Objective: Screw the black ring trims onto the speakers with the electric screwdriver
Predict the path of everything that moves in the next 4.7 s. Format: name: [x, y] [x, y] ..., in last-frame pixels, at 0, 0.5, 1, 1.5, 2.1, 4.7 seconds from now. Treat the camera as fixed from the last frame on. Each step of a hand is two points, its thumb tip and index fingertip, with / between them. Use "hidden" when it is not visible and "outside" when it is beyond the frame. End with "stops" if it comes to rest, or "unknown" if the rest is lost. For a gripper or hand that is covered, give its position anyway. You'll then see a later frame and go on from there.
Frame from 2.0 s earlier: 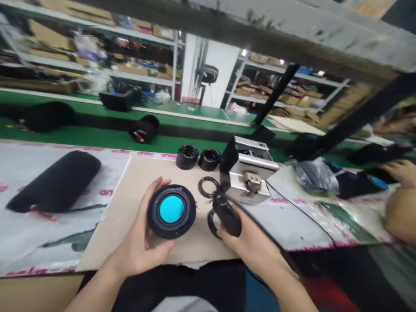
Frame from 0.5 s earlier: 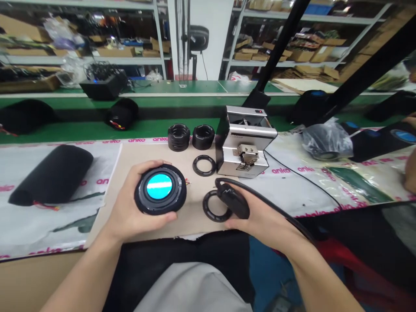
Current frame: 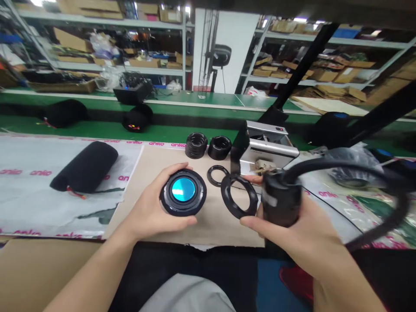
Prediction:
black cylindrical speaker with blue ends: [183, 193] [184, 193] [186, 192] [185, 193] [182, 197] [228, 194]
black electric screwdriver: [281, 201] [226, 183] [225, 185] [220, 186] [210, 190] hidden
black ring trim: [239, 196] [185, 190] [188, 188] [186, 191] [181, 195] [228, 192]
left hand: [198, 219]/[186, 167] [201, 225]/[166, 150] [203, 224]/[171, 151] [202, 222]/[173, 153] [201, 226]/[178, 161] [245, 215]/[226, 170]
right hand: [237, 211]/[248, 180] [188, 209]/[197, 157] [189, 205]/[200, 162] [192, 211]/[196, 168] [204, 210]/[189, 177] unknown

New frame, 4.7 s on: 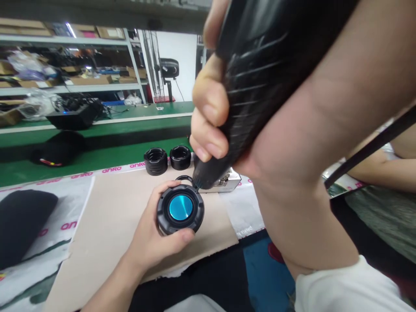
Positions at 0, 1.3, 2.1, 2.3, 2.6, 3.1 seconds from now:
black electric screwdriver: [266, 74] [264, 116] hidden hidden hidden [268, 110]

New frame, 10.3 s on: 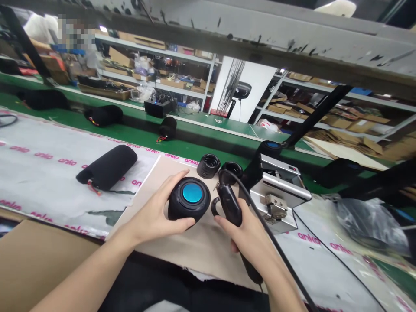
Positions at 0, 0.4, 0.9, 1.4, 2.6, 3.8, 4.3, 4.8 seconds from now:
black cylindrical speaker with blue ends: [190, 200] [189, 200] [182, 203] [183, 206] [211, 213] [207, 213] [208, 210] [208, 208]
black electric screwdriver: [235, 217] [246, 215] [240, 219] [232, 211] [252, 212] [237, 202] hidden hidden
black ring trim: [218, 207] [218, 207] [218, 207] [219, 211] [212, 210] [205, 210] [205, 208] [205, 206]
left hand: [195, 220]/[188, 172] [196, 211]/[184, 176] [194, 221]/[180, 176] [193, 230]/[181, 183] [224, 244]/[204, 181] [221, 244]/[200, 184] unknown
right hand: [219, 214]/[225, 200] [225, 213]/[234, 207] [224, 226]/[232, 204] [221, 219]/[228, 196] [217, 232]/[227, 184] [218, 230]/[216, 185] unknown

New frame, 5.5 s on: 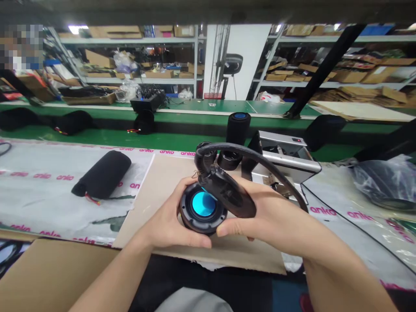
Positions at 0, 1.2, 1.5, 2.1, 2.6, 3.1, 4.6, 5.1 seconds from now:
black cylindrical speaker with blue ends: [203, 209] [230, 205] [228, 203] [231, 202] stops
black electric screwdriver: [229, 192] [409, 131] [376, 135] hidden outside outside hidden hidden
black ring trim: [203, 206] [229, 200] [227, 198] [231, 197] stops
left hand: [211, 248]/[203, 178] [246, 213]/[226, 177] [242, 210]/[223, 176] [245, 216]/[229, 176] [248, 216]/[231, 177] [246, 215]/[226, 176] [245, 217]/[228, 174] [249, 218]/[231, 177]
right hand: [214, 228]/[205, 198] outside/[358, 132] [390, 116]/[332, 141] unknown

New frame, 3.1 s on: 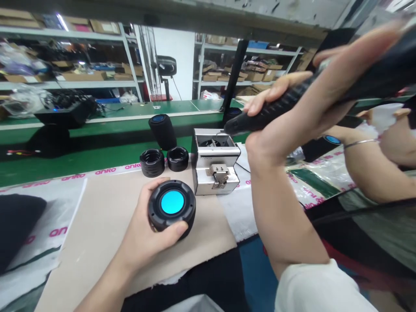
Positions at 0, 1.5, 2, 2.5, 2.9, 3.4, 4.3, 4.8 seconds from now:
black electric screwdriver: [312, 91] hidden hidden [267, 102] [247, 122] hidden hidden [253, 109]
left hand: [187, 215]/[167, 181] [186, 217]/[167, 180] [188, 217]/[169, 182] [187, 217]/[167, 181] [186, 216]/[167, 180] [187, 223]/[167, 183] [189, 223]/[168, 183] [186, 218]/[166, 182]

